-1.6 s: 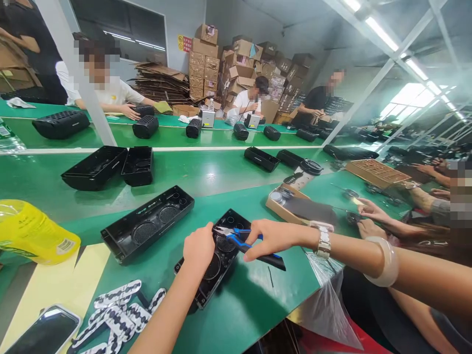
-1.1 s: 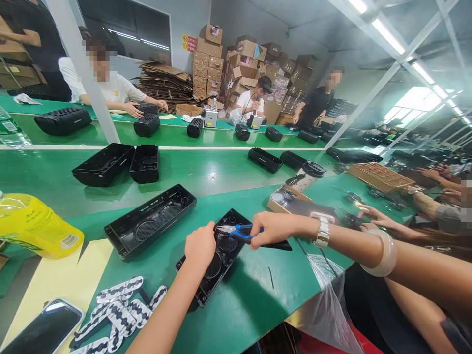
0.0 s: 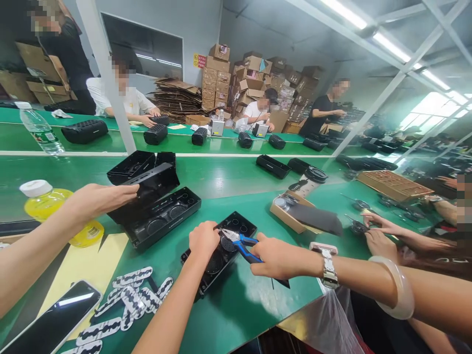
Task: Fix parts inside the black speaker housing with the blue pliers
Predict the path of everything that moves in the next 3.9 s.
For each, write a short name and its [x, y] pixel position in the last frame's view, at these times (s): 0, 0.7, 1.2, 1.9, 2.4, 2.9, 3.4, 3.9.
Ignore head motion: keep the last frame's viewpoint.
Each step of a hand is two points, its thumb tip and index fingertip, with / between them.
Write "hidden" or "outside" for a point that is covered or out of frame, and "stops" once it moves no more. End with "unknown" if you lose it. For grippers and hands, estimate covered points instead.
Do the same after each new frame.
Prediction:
blue-handled pliers: [249, 248] [246, 246] [247, 249] [249, 254] [238, 259] [237, 247] [238, 259] [237, 265]
left hand: [217, 230]/[214, 233] [217, 230]/[216, 233] [218, 231]/[215, 233] [216, 236]/[212, 233] [204, 246]/[204, 247] [203, 245]/[204, 247] [203, 243]/[207, 242] [209, 241]/[205, 239]
right hand: [256, 266]/[265, 269] [246, 261]/[266, 256] unknown

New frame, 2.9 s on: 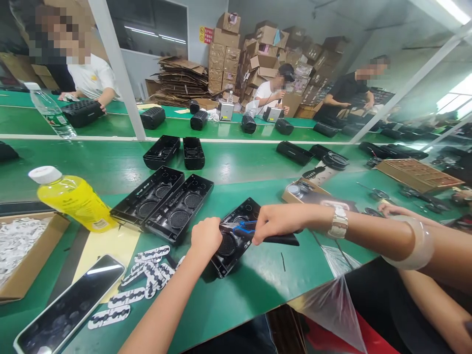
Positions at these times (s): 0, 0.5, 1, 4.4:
blue-handled pliers: [252, 230] [255, 246] [258, 256] [287, 228]
black speaker housing: [235, 236] [237, 233] [236, 230] [226, 157]
left hand: [215, 228]/[216, 229] [215, 226]/[218, 224] [221, 224]/[216, 222] [232, 192]/[192, 147]
right hand: [252, 242]/[274, 234] [259, 261]/[271, 261] [261, 270]/[273, 274] [252, 150]/[237, 171]

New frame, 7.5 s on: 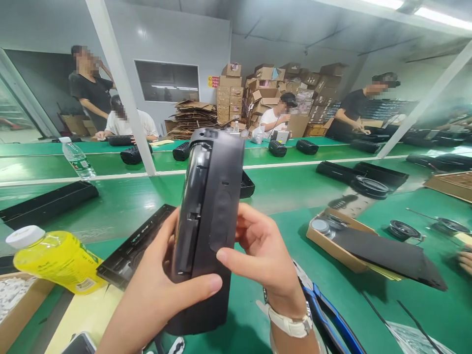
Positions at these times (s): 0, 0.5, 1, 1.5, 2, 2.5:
black speaker housing: [206, 228] [206, 229] [205, 235] [198, 238] [211, 229] [189, 227]
left hand: [221, 266]/[192, 213] [227, 267]/[201, 215] [228, 273]/[203, 214] [220, 274]/[206, 218] [222, 271]/[197, 212] [168, 249]/[183, 221]
right hand: [217, 252]/[215, 219] [222, 250]/[221, 218] [242, 203]/[242, 238] [226, 251]/[217, 234] [225, 215]/[217, 222] [205, 321]/[187, 241]

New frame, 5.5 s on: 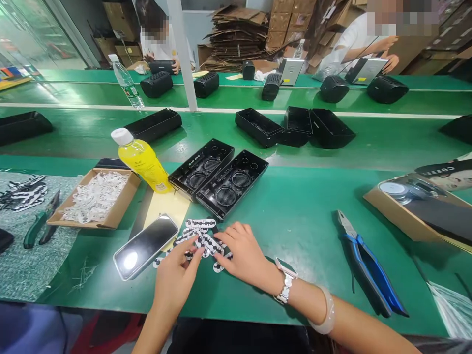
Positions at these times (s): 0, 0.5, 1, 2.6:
black and white adhesive strip: [198, 244] [216, 248] [250, 255] [239, 254]
left hand: [203, 247]/[200, 238] [218, 249]/[228, 245] [224, 243]/[235, 245] [219, 252]/[233, 249]

